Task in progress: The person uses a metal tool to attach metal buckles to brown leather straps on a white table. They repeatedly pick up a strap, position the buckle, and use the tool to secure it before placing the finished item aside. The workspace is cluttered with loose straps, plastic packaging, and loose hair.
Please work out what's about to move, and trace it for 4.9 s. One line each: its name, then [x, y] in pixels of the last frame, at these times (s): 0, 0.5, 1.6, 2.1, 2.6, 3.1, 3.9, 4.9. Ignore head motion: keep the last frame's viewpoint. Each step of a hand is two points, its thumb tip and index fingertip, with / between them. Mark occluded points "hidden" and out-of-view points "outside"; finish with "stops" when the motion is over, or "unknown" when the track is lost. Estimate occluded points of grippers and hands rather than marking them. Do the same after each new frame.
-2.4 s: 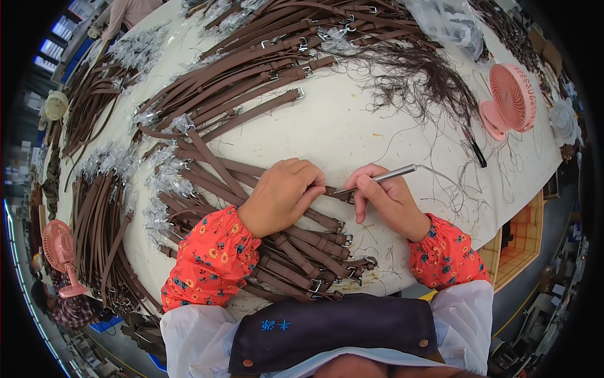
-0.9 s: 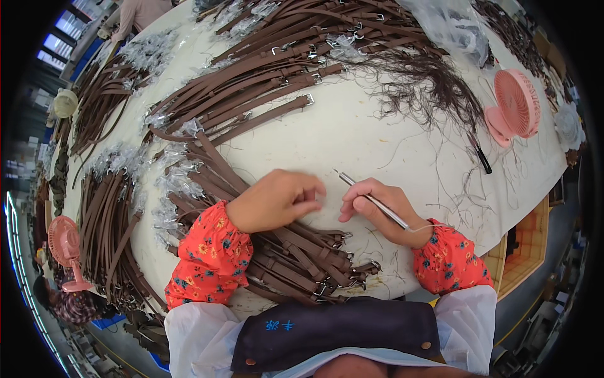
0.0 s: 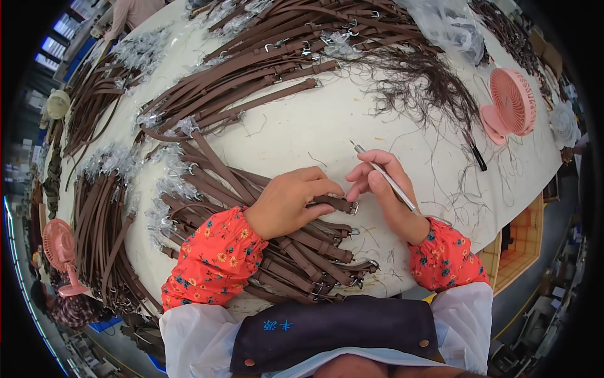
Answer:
left hand: [328, 212]/[337, 196] [318, 197]/[319, 196] [322, 214]/[320, 212] [320, 217]/[317, 208] [321, 205]/[318, 198] [321, 204]/[318, 197] [318, 203]/[316, 194] [323, 198]/[322, 194]
right hand: [374, 173]/[360, 159] [367, 177]/[353, 191] unknown

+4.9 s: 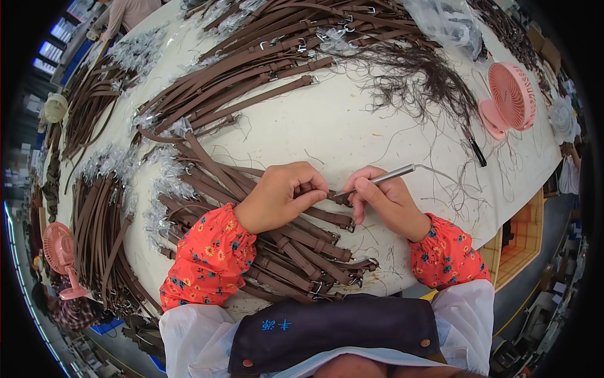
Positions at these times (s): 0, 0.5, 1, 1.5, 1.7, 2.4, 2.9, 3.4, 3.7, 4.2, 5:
corded metal pen tool: [378, 180] [380, 176] [379, 176] [380, 177] [381, 177] [375, 202] [359, 188] [370, 184] [383, 171] [379, 178] [379, 178]
brown leather strap with buckle: hidden hidden hidden hidden hidden [201, 140] [257, 167] [260, 167] [258, 167] stops
left hand: [321, 196]/[319, 191] [318, 183]/[322, 175] [321, 192]/[322, 187] [319, 188]/[320, 186] [312, 197]/[315, 191] [263, 154]/[262, 147] [323, 197]/[326, 177] [324, 198]/[327, 190] [322, 184]/[319, 181] [322, 183]/[319, 180] [319, 173]/[316, 167]
right hand: [359, 181]/[347, 192] [363, 177]/[350, 188] [361, 178]/[348, 188] [361, 178]/[348, 188] [365, 177]/[350, 183] [358, 206]/[342, 199] [346, 200]/[340, 181] [354, 188]/[349, 170] [370, 171]/[353, 174] [359, 181]/[347, 189] [361, 180]/[347, 188]

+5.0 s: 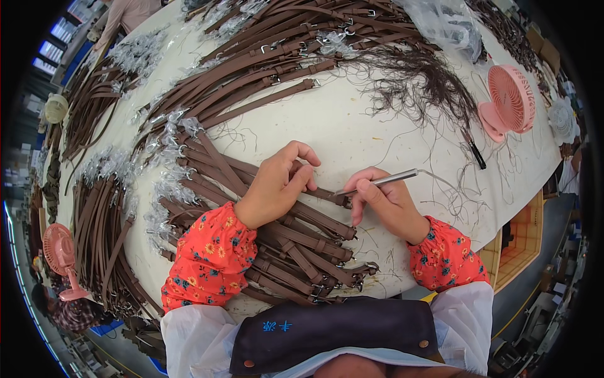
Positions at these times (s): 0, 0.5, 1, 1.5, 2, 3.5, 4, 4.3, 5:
corded metal pen tool: [379, 181] [379, 182] [378, 181] [383, 178] [385, 177] [378, 182] [380, 178] [380, 178] [356, 223]
brown leather strap with buckle: [255, 170] [259, 172] [259, 173] [255, 168] [260, 170] [262, 170] [262, 169] [262, 169] [271, 209]
left hand: [319, 177]/[316, 170] [320, 193]/[318, 188] [321, 194]/[318, 188] [312, 195]/[310, 186] [318, 200]/[317, 190] [321, 193]/[318, 186] [321, 189]/[318, 182] [321, 188]/[318, 182] [286, 162]/[286, 147]
right hand: [361, 183]/[347, 191] [359, 184]/[346, 190] [358, 184]/[346, 190] [369, 176]/[353, 177] [372, 174]/[355, 180] [360, 184]/[348, 193] [364, 178]/[350, 187] [364, 178]/[350, 187] [340, 229]/[325, 222]

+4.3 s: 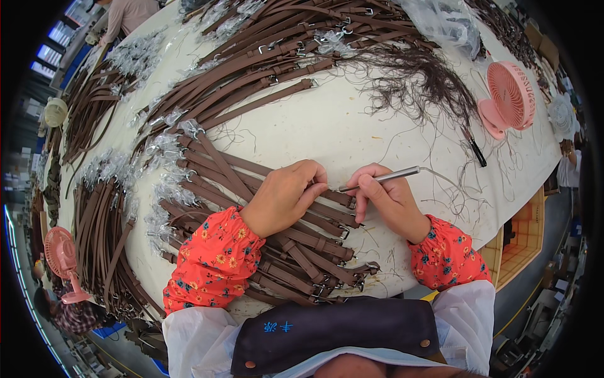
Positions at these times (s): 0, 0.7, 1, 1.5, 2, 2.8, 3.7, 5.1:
corded metal pen tool: [380, 178] [357, 223] [366, 206] [385, 167] [383, 168] [375, 177] [378, 178] [384, 171]
brown leather strap with buckle: [261, 170] [271, 209] [272, 185] hidden hidden hidden hidden hidden
brown leather strap with buckle: [260, 101] [260, 101] [257, 131] [264, 176] [260, 173] stops
left hand: [321, 188]/[318, 182] [285, 163]/[286, 147] [275, 140]/[277, 128] [325, 205]/[339, 185] [321, 190]/[323, 186] [320, 191]/[318, 188] [321, 192]/[318, 186] [316, 198]/[314, 188]
right hand: [364, 178]/[350, 186] [341, 229]/[325, 222] [349, 210]/[336, 201] [376, 162]/[356, 153] [376, 162]/[355, 169] [364, 175]/[346, 187] [366, 177]/[348, 187] [374, 167]/[354, 171]

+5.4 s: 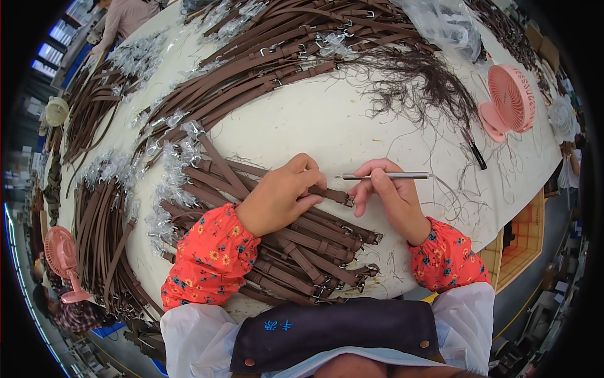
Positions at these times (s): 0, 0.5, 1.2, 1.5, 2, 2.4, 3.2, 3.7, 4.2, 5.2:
corded metal pen tool: [385, 176] [380, 180] [378, 181] [380, 180] [379, 178] [379, 178] [346, 223] [349, 217] [344, 220] [360, 175]
bundle of brown leather straps: [270, 240] [270, 240] [270, 240] [270, 240] [270, 240] [270, 240] [246, 245] [252, 244] [247, 241] [269, 225]
left hand: [318, 199]/[316, 189] [316, 191]/[316, 187] [318, 192]/[316, 187] [319, 187]/[317, 178] [321, 185]/[322, 181] [320, 185]/[321, 181] [275, 203]/[259, 193] [249, 152]/[242, 117] [260, 307]/[271, 243] [282, 235]/[291, 209]
right hand: [376, 171]/[356, 176] [367, 179]/[349, 187] [366, 180]/[347, 189] [367, 177]/[350, 188] [368, 175]/[350, 185] [368, 176]/[350, 184] [334, 235]/[329, 226] [337, 225]/[327, 218] [333, 234]/[325, 226] [345, 178]/[334, 173]

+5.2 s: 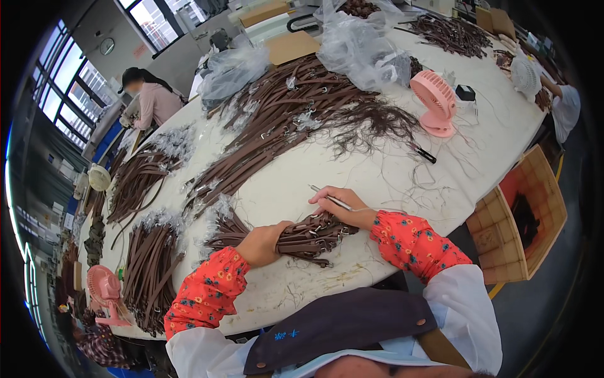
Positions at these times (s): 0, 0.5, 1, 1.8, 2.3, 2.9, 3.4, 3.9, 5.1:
corded metal pen tool: [332, 198] [368, 166] [369, 168] [333, 201] [322, 217] [321, 233] [309, 240] [321, 213] [338, 221]
bundle of brown leather straps: [276, 237] [224, 189] [188, 177] [242, 239] [240, 238] [238, 241] [232, 239] [235, 215] [241, 213]
brown leather strap with buckle: hidden hidden hidden hidden hidden hidden hidden [244, 234] [253, 249]
left hand: [288, 250]/[292, 231] [228, 201]/[216, 178] [187, 153]/[176, 144] [209, 235]/[215, 233] [252, 254]/[263, 252] [243, 254]/[253, 246] [273, 263]/[257, 231] [271, 232]/[255, 207] [305, 247]/[303, 237]
right hand: [321, 202]/[316, 202] [355, 154]/[348, 156] [356, 154]/[348, 157] [323, 217]/[320, 205] [316, 234]/[310, 221] [313, 254]/[307, 239] [313, 248]/[300, 246] [317, 222]/[310, 216] [336, 226]/[331, 226]

